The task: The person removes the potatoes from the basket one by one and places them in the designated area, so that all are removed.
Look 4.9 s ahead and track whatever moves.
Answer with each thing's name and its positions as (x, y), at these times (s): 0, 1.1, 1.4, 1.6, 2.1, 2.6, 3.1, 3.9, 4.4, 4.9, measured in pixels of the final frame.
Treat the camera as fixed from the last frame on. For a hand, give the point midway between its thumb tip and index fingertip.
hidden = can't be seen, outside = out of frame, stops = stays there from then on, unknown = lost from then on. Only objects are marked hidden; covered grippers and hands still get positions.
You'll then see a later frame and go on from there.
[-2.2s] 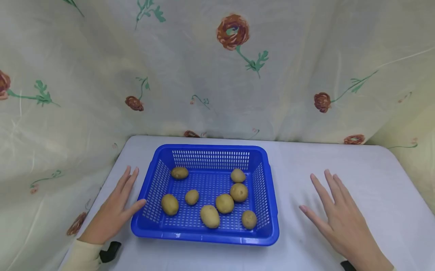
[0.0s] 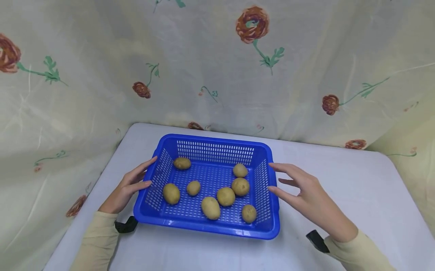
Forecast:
right hand: (270, 173) (236, 183) (233, 183) (228, 182) (216, 187) (213, 192) (212, 198) (211, 202) (215, 205) (214, 208)

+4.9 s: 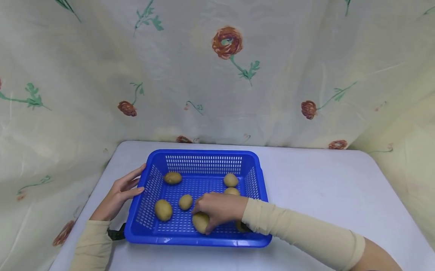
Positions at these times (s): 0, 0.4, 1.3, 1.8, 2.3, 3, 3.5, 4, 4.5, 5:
large pale oval potato: (201, 222) (202, 223) (208, 201) (217, 190) (229, 182) (246, 177) (258, 176) (273, 177) (274, 183) (278, 186)
right hand: (205, 219) (204, 218) (211, 199) (219, 188) (232, 178) (248, 174) (260, 172) (273, 173) (274, 178) (278, 181)

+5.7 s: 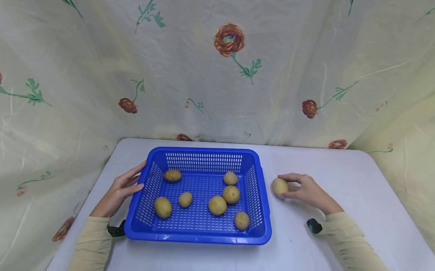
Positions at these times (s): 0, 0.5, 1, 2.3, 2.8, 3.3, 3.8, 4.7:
right hand: (279, 182) (280, 183) (279, 182) (281, 178) (283, 170) (275, 163) (260, 163) (234, 171)

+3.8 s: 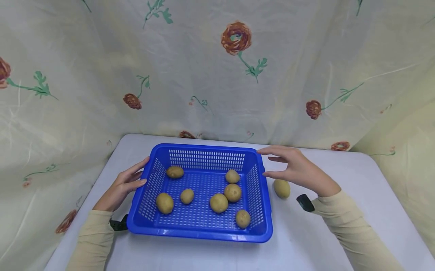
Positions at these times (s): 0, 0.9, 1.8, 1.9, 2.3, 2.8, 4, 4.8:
right hand: (263, 162) (236, 169) (211, 175) (208, 174) (200, 173) (188, 174) (180, 172) (178, 172)

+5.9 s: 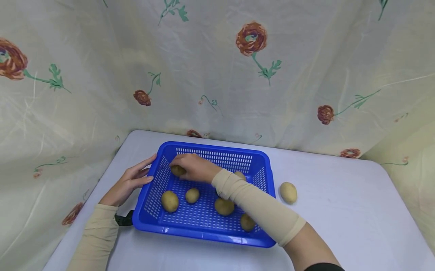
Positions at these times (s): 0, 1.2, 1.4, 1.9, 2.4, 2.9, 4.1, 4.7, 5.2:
brownish oval potato: (178, 169) (188, 151) (192, 149) (201, 141) (210, 139) (223, 140) (254, 142) (265, 147) (273, 154)
right hand: (182, 169) (193, 150) (196, 147) (206, 140) (216, 138) (228, 138) (258, 140) (268, 144) (275, 150)

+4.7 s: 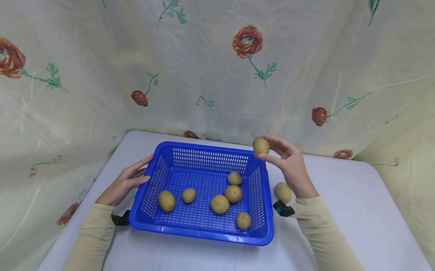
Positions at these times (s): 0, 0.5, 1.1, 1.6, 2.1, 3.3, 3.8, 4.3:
brownish oval potato: (261, 147) (269, 154) (282, 165) (289, 172) (295, 179) (297, 191) stops
right hand: (264, 145) (271, 150) (282, 160) (288, 166) (294, 174) (296, 184) stops

